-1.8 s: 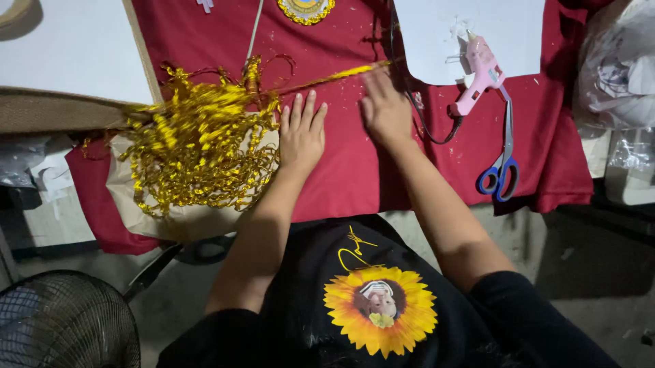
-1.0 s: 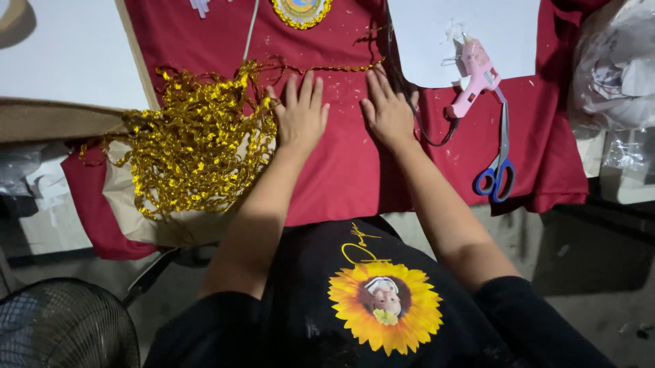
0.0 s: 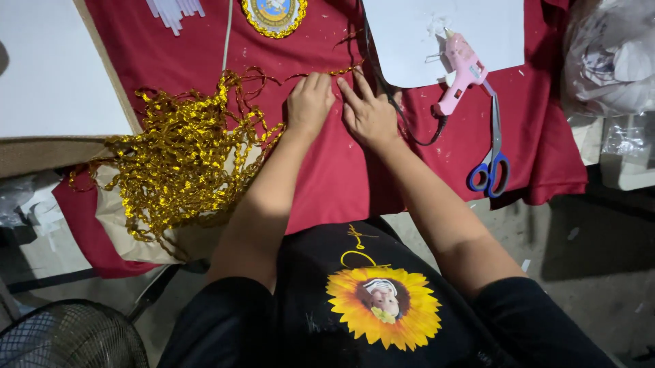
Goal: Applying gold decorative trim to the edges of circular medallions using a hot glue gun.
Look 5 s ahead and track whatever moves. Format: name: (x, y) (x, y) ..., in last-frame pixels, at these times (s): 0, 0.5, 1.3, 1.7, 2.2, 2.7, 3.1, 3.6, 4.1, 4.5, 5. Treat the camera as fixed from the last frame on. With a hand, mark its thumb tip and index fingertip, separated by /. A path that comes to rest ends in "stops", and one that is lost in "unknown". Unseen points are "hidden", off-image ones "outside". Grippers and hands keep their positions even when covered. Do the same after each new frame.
tangled gold trim: (187, 158) (187, 155) (189, 160) (187, 159) (187, 159) (193, 170) (200, 160) (229, 157) (226, 148) stops
left hand: (328, 88)/(325, 84) (299, 86)/(292, 97) (314, 126)/(301, 95) (314, 126)/(302, 96) (302, 90)/(299, 91) (201, 161)/(199, 151) (143, 164)/(140, 156) outside outside outside outside
right hand: (347, 107)/(340, 78) (344, 105)/(342, 75) (321, 114)/(312, 103) (334, 102)/(337, 102) (360, 139)/(357, 122) (335, 107)/(336, 106) (313, 105)/(315, 98) (307, 103)/(304, 89) (308, 100)/(305, 86) (308, 97)/(305, 82) (309, 93)/(305, 77)

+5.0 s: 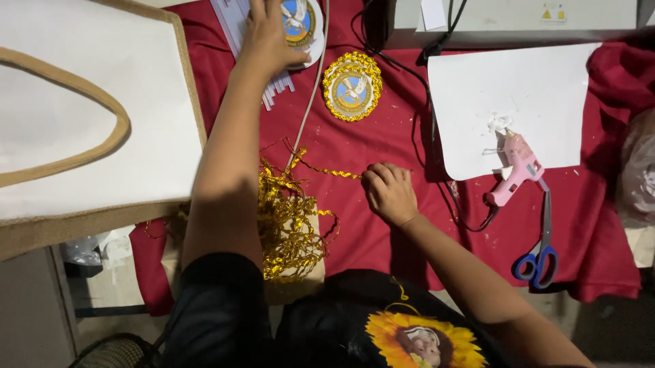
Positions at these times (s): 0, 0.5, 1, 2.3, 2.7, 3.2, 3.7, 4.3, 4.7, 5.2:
tangled gold trim: (279, 220) (280, 222) (228, 232) stops
round medallion with dove emblem: (295, 20) (296, 36) (341, 147) (343, 176) (340, 171) (340, 169) (339, 169) (338, 169) (339, 165) (358, 186)
left hand: (306, 60)/outside (311, 67)/(281, 12) (357, 173)/(322, 123) (351, 195)/(336, 158) (351, 188)/(332, 155) (351, 185)/(332, 156) (348, 186)/(332, 156) (347, 187)/(328, 155) (347, 180)/(328, 151) (366, 201)/(355, 177)
right hand: (366, 185)/(366, 172) (364, 187)/(363, 175) (356, 198)/(355, 188) (386, 181)/(389, 179) (354, 226)/(351, 212) (373, 231)/(370, 211) (356, 216)/(358, 190) (376, 226)/(379, 202) (346, 214)/(350, 184) (461, 211)/(464, 211)

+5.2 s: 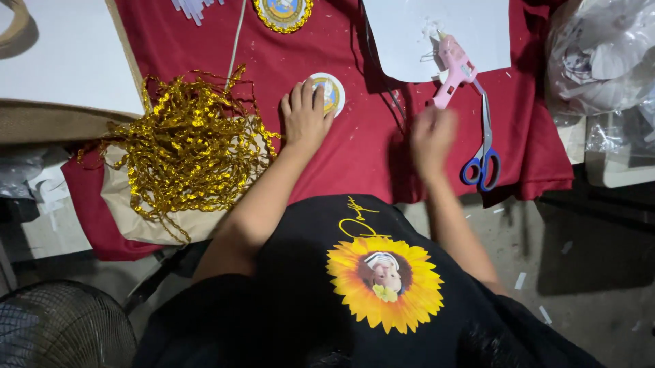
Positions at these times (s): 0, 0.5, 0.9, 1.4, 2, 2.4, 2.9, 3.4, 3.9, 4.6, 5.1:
tangled gold trim: (196, 145) (196, 145) (196, 145) (196, 145) (196, 145) (196, 145) (196, 145) (181, 142) (171, 143) (176, 144) (176, 143)
pink hot glue gun: (455, 67) (470, 65) (494, 57) (512, 40) (430, 77) (405, 87) (413, 90) (383, 82) (401, 72) (341, 67) (322, 61)
left hand: (332, 112)/(318, 85) (389, 97)/(388, 84) (387, 94)/(386, 80) (392, 92)/(396, 83) (275, 117)/(277, 110) (312, 131)/(307, 116) (345, 287)/(355, 269) (291, 162)/(287, 157) (294, 98)/(299, 99) (316, 127)/(315, 117) (317, 130)/(315, 119)
right hand: (426, 114)/(430, 114) (450, 82)/(451, 87) (468, 79)/(476, 74) (486, 67)/(491, 62) (436, 92)/(435, 79) (417, 103)/(415, 90) (419, 108)/(415, 100) (394, 104)/(391, 99) (407, 94)/(406, 90) (362, 80)/(363, 77) (347, 78)/(351, 76)

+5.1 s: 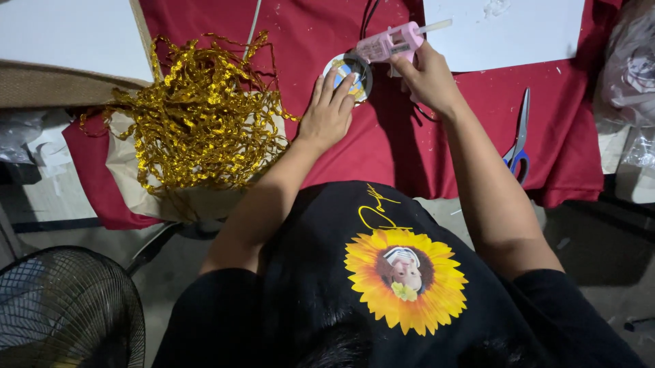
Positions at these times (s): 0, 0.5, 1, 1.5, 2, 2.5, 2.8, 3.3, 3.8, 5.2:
pink hot glue gun: (394, 45) (389, 42) (383, 38) (392, 45) (381, 39) (380, 38) (381, 38) (384, 39) (390, 41) (402, 55)
right hand: (395, 57)/(398, 54) (390, 54)/(394, 48) (386, 50)/(389, 40) (397, 58)/(400, 50) (382, 51)/(386, 42) (380, 50)/(386, 42) (382, 50)/(387, 42) (384, 51)/(391, 45) (389, 52)/(398, 48) (400, 68)/(407, 57)

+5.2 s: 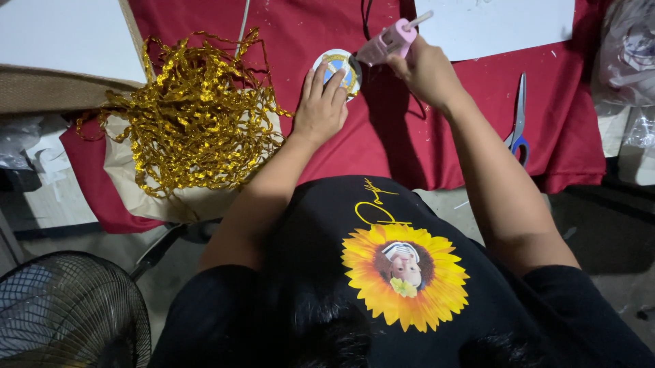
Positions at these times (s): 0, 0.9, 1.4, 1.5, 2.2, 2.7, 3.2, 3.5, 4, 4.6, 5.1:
round medallion with dove emblem: (337, 76) (334, 77) (335, 75) (331, 78) (330, 79) stops
pink hot glue gun: (391, 43) (501, 43) (507, 40) stops
left hand: (342, 103)/(339, 93) (339, 94)/(335, 80) (342, 111)/(338, 101) (338, 114)/(334, 105) (337, 111)/(332, 103) (331, 103)/(330, 99) (334, 101)/(333, 96) (333, 125)/(329, 123) (331, 128)/(328, 125) (329, 90)/(330, 82) (322, 50)/(321, 47)
right hand: (391, 57)/(399, 46) (503, 56)/(494, 71) (379, 69)/(369, 49) (374, 68)/(356, 42) (390, 30)/(396, 30) (430, 48)/(433, 51) (377, 47)/(376, 53) (369, 44)/(371, 43) (371, 39)/(372, 44) (343, 82)/(340, 72) (351, 52)/(354, 53)

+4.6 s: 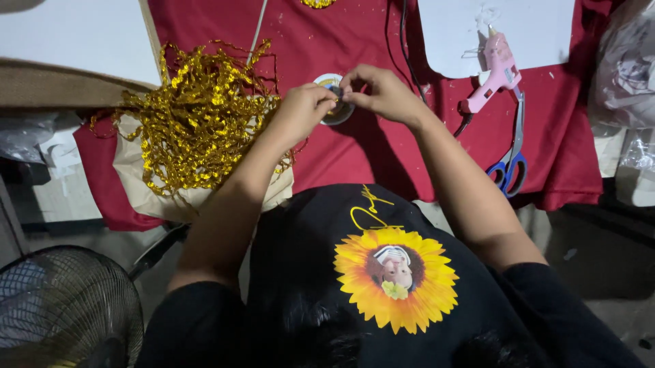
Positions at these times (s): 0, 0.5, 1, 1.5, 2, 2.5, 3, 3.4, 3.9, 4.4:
left hand: (333, 105)/(333, 97) (328, 68)/(326, 65) (328, 65)/(328, 64) (330, 64)/(328, 64) (330, 63)/(326, 59) (329, 63)/(325, 61) (329, 61)/(326, 60) (323, 66)/(319, 65) stops
right hand: (346, 98)/(343, 89) (355, 71)/(357, 72) (350, 79)/(354, 79) (350, 81)/(355, 80) (349, 80)/(359, 81) (348, 78)/(357, 76) (348, 82)/(344, 74) (349, 84)/(344, 73) (346, 91)/(342, 72) (347, 93)/(336, 70)

